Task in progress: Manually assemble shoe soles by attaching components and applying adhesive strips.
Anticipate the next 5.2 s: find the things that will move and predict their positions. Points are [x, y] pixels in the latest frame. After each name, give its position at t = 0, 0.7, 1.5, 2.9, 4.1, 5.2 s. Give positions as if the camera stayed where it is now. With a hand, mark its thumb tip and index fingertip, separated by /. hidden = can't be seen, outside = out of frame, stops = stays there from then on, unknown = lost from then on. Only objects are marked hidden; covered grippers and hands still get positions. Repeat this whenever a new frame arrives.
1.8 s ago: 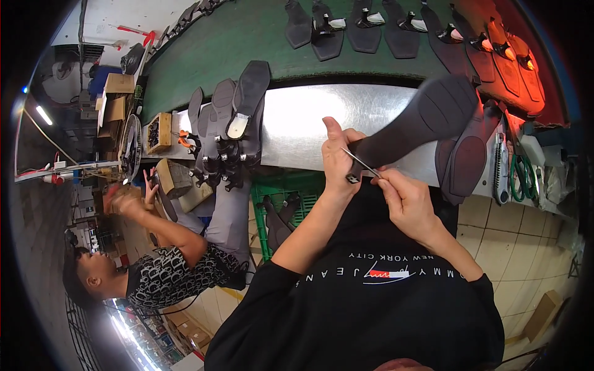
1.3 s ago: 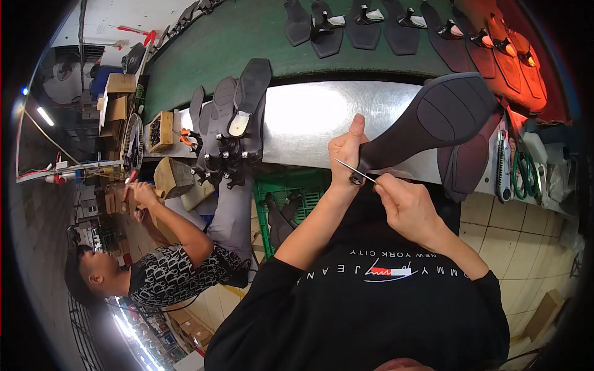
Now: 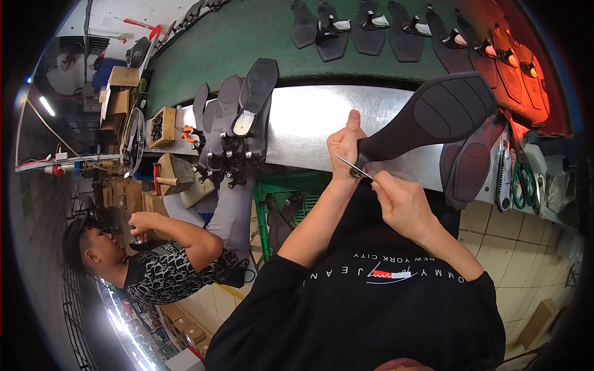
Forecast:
thin metal tool with wooden handle: [366, 174] [383, 157] [409, 154] [465, 106] hidden [478, 146]
black sole with attached heel: [422, 122] [397, 86] [319, 135] [232, 101] stops
black shoe sole: [303, 25] [303, 25] [303, 25] [303, 25] [377, 99] [414, 194]
black heel with white base: [326, 36] [326, 36] [326, 36] [326, 36] [359, 95] [377, 174]
left hand: [351, 112]/[361, 148] [360, 112]/[369, 116] [403, 177]/[382, 123] [271, 48]/[255, 39] [346, 90]/[344, 74] [370, 188]/[373, 163]
right hand: [375, 187]/[382, 186] [389, 171]/[387, 135] [411, 167]/[408, 137] [473, 118]/[468, 105] [460, 133]/[462, 118] [415, 212]/[417, 178]

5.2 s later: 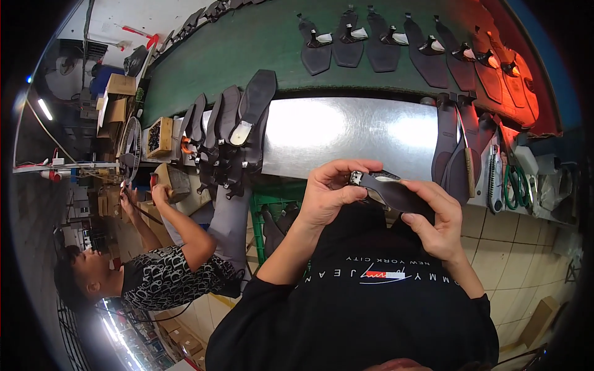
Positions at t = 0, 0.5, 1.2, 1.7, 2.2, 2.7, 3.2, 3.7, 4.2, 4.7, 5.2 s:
black shoe sole: [405, 198] [404, 197] [406, 197] [407, 197] [409, 200] [426, 204] [417, 200] [412, 203] [412, 206] [406, 214] [413, 210]
black heel with white base: [369, 182] [369, 182] [370, 180] [371, 181] [376, 188] [382, 196] [380, 186] [376, 186] [370, 192] [372, 206] [371, 210]
left hand: [363, 194]/[365, 170] [363, 194]/[366, 170] [364, 190]/[366, 169] [365, 193]/[368, 171] [367, 198]/[375, 177] [365, 204]/[385, 187] [369, 195]/[382, 168] [371, 191]/[379, 167] [364, 181]/[371, 151] [366, 191]/[383, 182] [378, 203]/[386, 197]
right hand: [407, 216]/[407, 184] [407, 215]/[406, 184] [410, 214]/[406, 183] [410, 214]/[405, 184] [409, 212]/[405, 184] [406, 214]/[402, 186] [402, 207]/[397, 197] [392, 219]/[395, 203] [391, 220]/[395, 200] [394, 211]/[403, 203] [395, 210]/[404, 207]

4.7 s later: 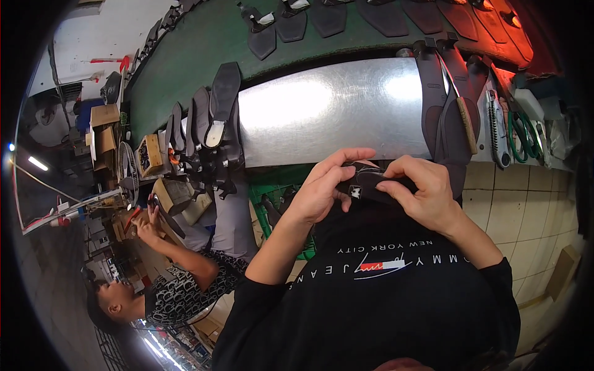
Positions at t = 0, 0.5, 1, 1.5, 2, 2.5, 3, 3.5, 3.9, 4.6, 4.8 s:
thin metal tool with wooden handle: [460, 100] [460, 100] [460, 100] [460, 100] [455, 84] [361, 174] [366, 168] [373, 166] [376, 163] [339, 207] [358, 158]
black shoe sole: [397, 187] [405, 181] [404, 182] [403, 202] [350, 101] [362, 102] [376, 114] [389, 114] [402, 117] [370, 96] [293, 73]
black heel with white base: [359, 183] [359, 187] [355, 186] [349, 193] [327, 155] [342, 167] [346, 166] [344, 162] [344, 167] [323, 148] [337, 158]
left hand: [349, 168]/[368, 154] [366, 178]/[375, 169] [367, 176]/[370, 171] [366, 183]/[369, 178] [315, 141]/[325, 132] [329, 130]/[339, 132] [335, 130]/[351, 134] [315, 127]/[348, 137] [291, 141]/[342, 151] [270, 125]/[319, 132] [288, 119]/[326, 129]
right hand: [385, 185]/[392, 175] [385, 183]/[395, 179] [383, 187]/[386, 175] [382, 190]/[388, 186] [456, 86]/[456, 70] [373, 183]/[365, 141] [377, 177]/[368, 141] [386, 180]/[374, 147] [397, 165]/[372, 154] [362, 197]/[357, 194] [372, 169]/[372, 167]

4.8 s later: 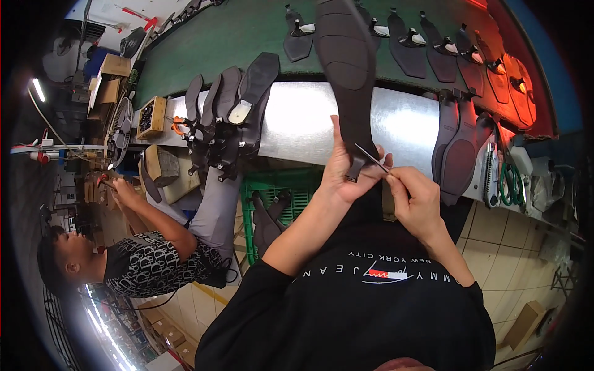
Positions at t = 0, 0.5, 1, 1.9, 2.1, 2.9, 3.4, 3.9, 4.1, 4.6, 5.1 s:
thin metal tool with wooden handle: [382, 167] [348, 218] [382, 153] [470, 110] [470, 120] [478, 133] [485, 143] stops
black shoe sole: [350, 79] [369, 95] [397, 123] [228, 90] stops
black heel with white base: [357, 165] [357, 165] [374, 169] [229, 131] [203, 126] stops
black shoe sole: [297, 34] [297, 34] [297, 34] [297, 34] [297, 34] [371, 76] [420, 162] [408, 177] [409, 177] [410, 180] [417, 186]
black heel with white base: [302, 29] [302, 29] [302, 29] [302, 29] [302, 29] [362, 64] [377, 165] [377, 160] [378, 159] [381, 161] [385, 166]
left hand: [328, 116]/[360, 136] [333, 118]/[360, 136] [369, 148]/[380, 150] [232, 44]/[225, 40] [289, 32]/[273, 26] [355, 77]/[350, 60] [366, 170]/[369, 146] [368, 169]/[372, 144] [369, 170]/[373, 146] [372, 176]/[376, 149] [365, 182]/[381, 158]
right hand: [392, 179]/[392, 177] [363, 218]/[366, 217] [375, 174]/[372, 144] [474, 124]/[470, 114] [470, 132]/[472, 114] [459, 131]/[455, 116] [417, 192]/[430, 157] [408, 193]/[410, 164] stops

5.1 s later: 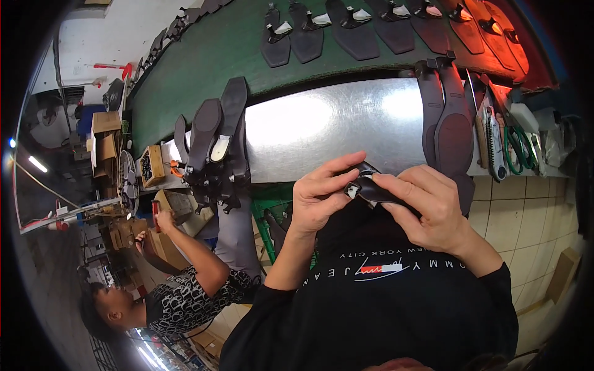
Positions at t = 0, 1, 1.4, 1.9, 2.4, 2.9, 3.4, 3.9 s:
thin metal tool with wooden handle: [477, 116] [477, 116] [477, 116] [477, 116] [477, 116] [477, 116] [473, 96] [374, 178]
black shoe sole: [401, 194] [409, 188] [400, 186] [396, 187] [405, 196] [403, 197] [331, 111] [359, 121]
black heel with white base: [360, 183] [365, 177] [362, 173] [353, 177] [349, 203] [350, 203] [295, 178] [333, 176]
left hand: [349, 197]/[356, 172] [355, 186]/[362, 155] [356, 177]/[363, 151] [347, 174]/[345, 136] [353, 198]/[365, 187] [364, 191]/[364, 191] [286, 163]/[298, 155] [325, 152]/[333, 155]
right hand: [394, 203]/[383, 178] [389, 196]/[382, 186] [379, 205]/[381, 189] [380, 205]/[381, 196] [383, 205]/[387, 194] [380, 199]/[383, 190] [476, 106]/[477, 97] [396, 185]/[381, 155]

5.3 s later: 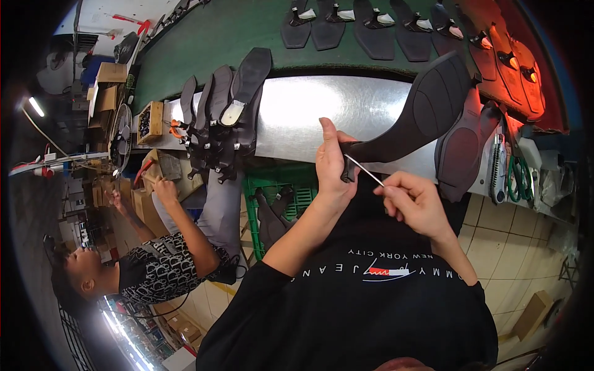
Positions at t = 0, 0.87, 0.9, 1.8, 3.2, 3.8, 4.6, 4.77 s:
thin metal tool with wooden handle: [375, 179] [363, 172] [362, 173] [376, 155] [475, 120] [481, 125] [493, 136] [493, 136]
black shoe sole: [418, 119] [376, 87] [374, 87] [397, 119] [205, 98] stops
black heel with white base: [350, 164] [350, 163] [348, 162] [374, 167] [192, 127] stops
black shoe sole: [296, 23] [296, 23] [296, 23] [296, 23] [296, 23] [320, 18] [409, 164] [407, 165]
black heel with white base: [302, 16] [302, 16] [302, 16] [302, 16] [302, 16] outside [371, 153] [369, 156]
left hand: [318, 122]/[351, 149] [330, 113]/[355, 134] [329, 113]/[354, 133] [358, 152]/[370, 151] [293, 23]/[278, 19] [308, 16]/[299, 9] [361, 151]/[365, 130] [358, 147]/[364, 134]
right hand: [389, 184]/[383, 188] [374, 180]/[375, 182] [373, 182]/[375, 185] [371, 170]/[371, 148] [475, 134]/[478, 113] [480, 135]/[482, 120] [407, 186]/[416, 149] [404, 188]/[411, 144]

